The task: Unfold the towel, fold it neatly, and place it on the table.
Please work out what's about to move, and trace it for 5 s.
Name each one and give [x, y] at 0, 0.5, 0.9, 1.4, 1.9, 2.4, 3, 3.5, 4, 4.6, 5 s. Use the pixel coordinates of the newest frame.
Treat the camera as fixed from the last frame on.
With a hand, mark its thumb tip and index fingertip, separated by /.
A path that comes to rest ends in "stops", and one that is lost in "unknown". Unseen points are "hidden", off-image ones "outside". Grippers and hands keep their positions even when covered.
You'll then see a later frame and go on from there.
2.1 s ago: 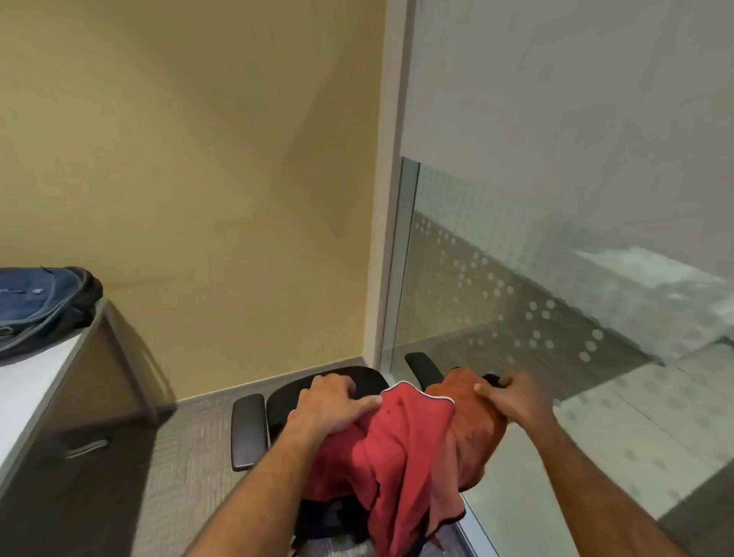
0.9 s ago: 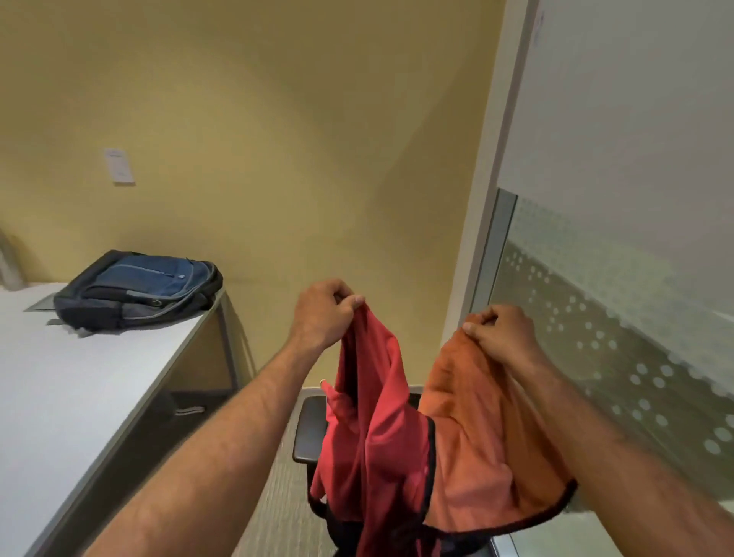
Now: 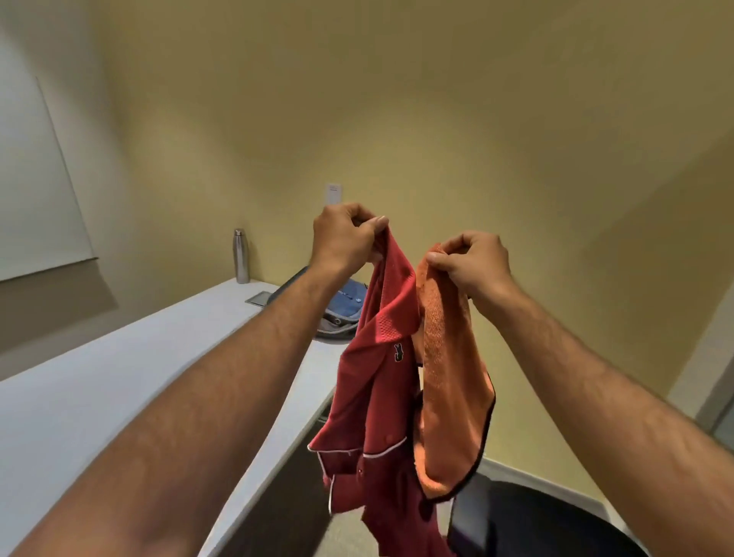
orange and gray towel: [451, 379] [318, 288] [275, 276] [211, 280] [167, 236] [145, 251] [142, 354] [142, 354] [148, 369] [144, 372] [150, 351]
red collared T-shirt: [373, 396] [254, 317] [234, 307] [177, 307] [130, 268] [93, 296] [82, 394] [83, 410] stops
left hand: [376, 220]/[374, 227] [254, 153]/[250, 160] [192, 168]/[191, 174] [133, 181]/[135, 185] [91, 146]/[93, 150] [9, 179]/[15, 182] [62, 334]/[47, 338] [114, 349]/[103, 345] [119, 344]/[120, 343] [115, 344]/[117, 345] [96, 325]/[94, 328]
right hand: [420, 254]/[432, 253] [298, 191]/[309, 192] [229, 198]/[239, 197] [167, 203]/[175, 203] [133, 170]/[142, 170] [105, 197]/[111, 193] [128, 303]/[119, 301] [172, 343]/[170, 340] [165, 353]/[166, 351] [159, 358]/[154, 357] [155, 332]/[166, 335]

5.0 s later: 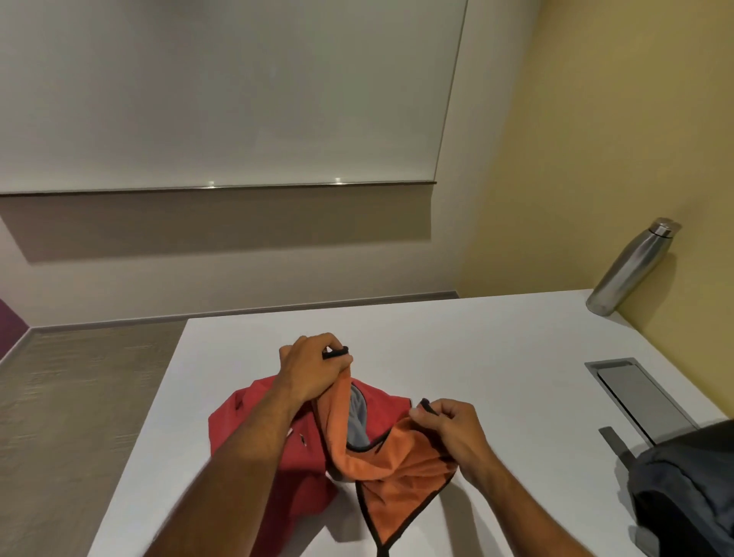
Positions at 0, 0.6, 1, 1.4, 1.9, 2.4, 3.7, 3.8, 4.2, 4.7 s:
orange and gray towel: [384, 457] [417, 462] [437, 468] [458, 451] outside outside outside outside outside outside
left hand: [347, 351]/[343, 353] [321, 360]/[300, 373] [332, 382]/[321, 348] [305, 385]/[305, 373] outside outside outside outside outside outside
right hand: [412, 417]/[425, 431] [505, 420]/[524, 427] [554, 416]/[556, 389] [607, 385]/[612, 369] outside/[667, 555] outside outside outside [510, 548]/[526, 556] outside

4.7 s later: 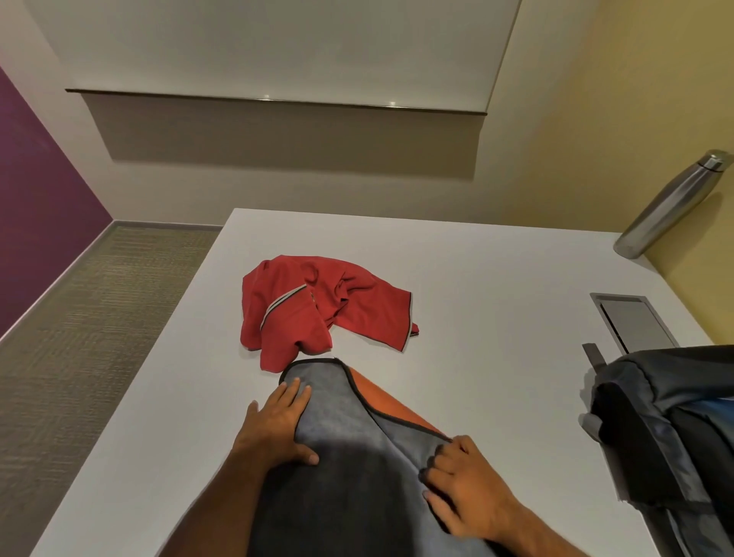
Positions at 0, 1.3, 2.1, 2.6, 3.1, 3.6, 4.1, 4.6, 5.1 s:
orange and gray towel: [361, 471] [387, 458] [377, 488] outside outside outside outside outside outside
left hand: [323, 454]/[307, 381] [308, 382]/[310, 345] [268, 423]/[272, 409] [256, 493]/[255, 481] outside outside outside outside/[305, 544] [498, 521]/[517, 489]
right hand: [423, 489]/[430, 489] [486, 396]/[475, 388] [501, 413]/[488, 410] [529, 506]/[514, 501] outside outside outside [514, 552]/[531, 524] outside

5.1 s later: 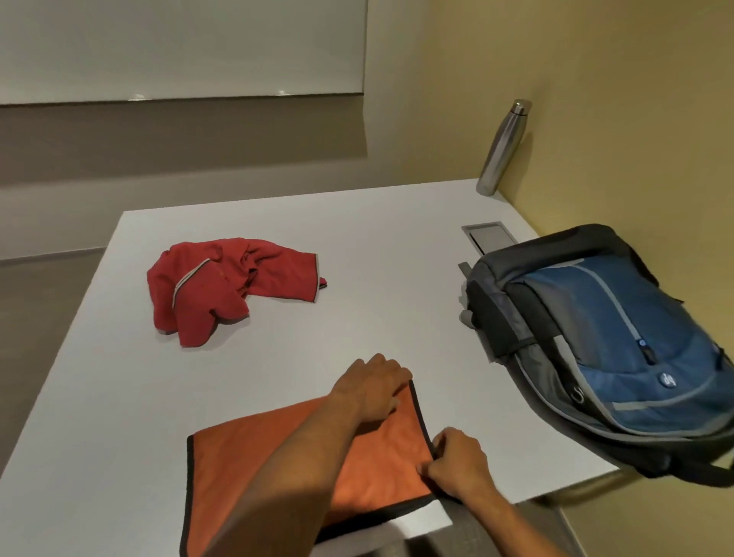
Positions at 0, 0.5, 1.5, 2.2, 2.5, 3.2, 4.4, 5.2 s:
orange and gray towel: [321, 469] [325, 459] [320, 467] [287, 478] [288, 475] [293, 477] [494, 443] [498, 433]
left hand: [397, 394]/[409, 369] [395, 389]/[409, 379] [360, 372]/[365, 364] [234, 426]/[242, 414] [231, 435]/[240, 418] [260, 465]/[239, 457] [462, 447]/[445, 420] [535, 487]/[473, 437]
right hand: [420, 466]/[433, 452] [425, 471]/[432, 467] [384, 497]/[380, 476] [262, 553]/[257, 530] outside/[243, 541] [333, 460]/[347, 440] [531, 430]/[527, 408] [500, 453]/[514, 402]

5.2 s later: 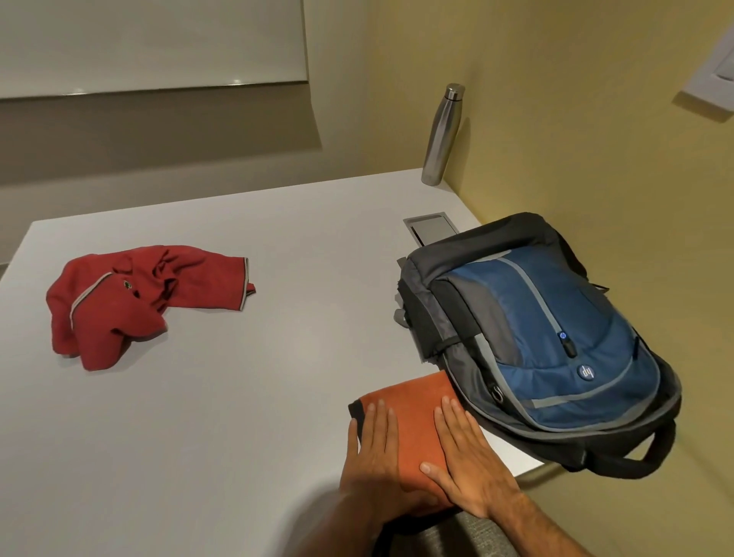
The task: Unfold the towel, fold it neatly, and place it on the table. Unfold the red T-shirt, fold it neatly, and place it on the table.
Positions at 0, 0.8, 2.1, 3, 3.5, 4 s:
orange and gray towel: [415, 442] [420, 424] hidden hidden hidden hidden
red collared T-shirt: [138, 296] [138, 296] [136, 282] [139, 276] [157, 285] [167, 287]
left hand: [450, 497]/[400, 444] [277, 410]/[255, 368] [123, 322]/[126, 327] outside outside [73, 324]/[75, 323]
right hand: [421, 461]/[441, 406] [333, 400]/[348, 357] [234, 329]/[222, 315] [311, 229]/[309, 217] [314, 278]/[323, 278] [224, 315]/[219, 298]

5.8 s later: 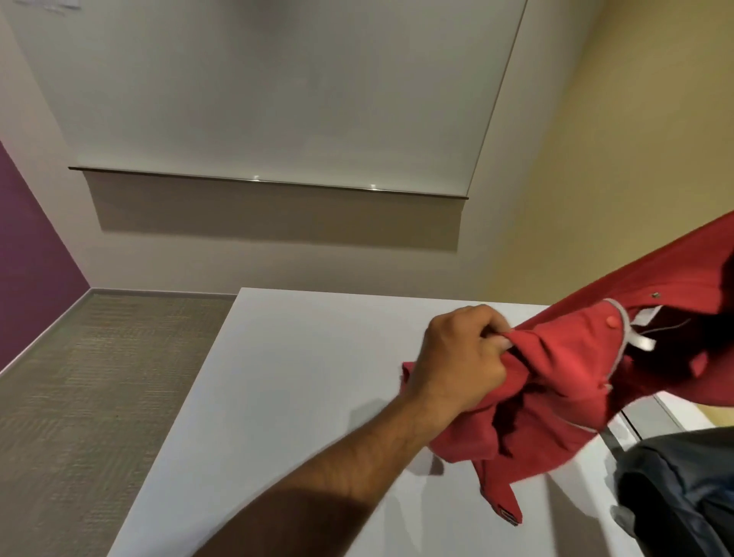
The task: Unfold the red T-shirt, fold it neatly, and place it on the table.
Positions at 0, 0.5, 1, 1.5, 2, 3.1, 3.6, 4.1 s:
red collared T-shirt: [568, 373] [614, 365] [394, 451] [373, 451] [377, 453] [360, 466] [385, 454] [381, 424]
left hand: [504, 339]/[511, 337] [566, 366]/[564, 357] [279, 443]/[280, 443] [254, 471]/[228, 491] [260, 487]/[243, 485] [357, 387]/[368, 374] [346, 369]/[353, 368] [337, 340]/[336, 311]
right hand: outside [627, 150]/[612, 134] [346, 304]/[327, 288] [484, 408]/[492, 402] [505, 499]/[518, 495] [531, 511]/[524, 486] [540, 455]/[531, 459] [509, 371]/[528, 355]

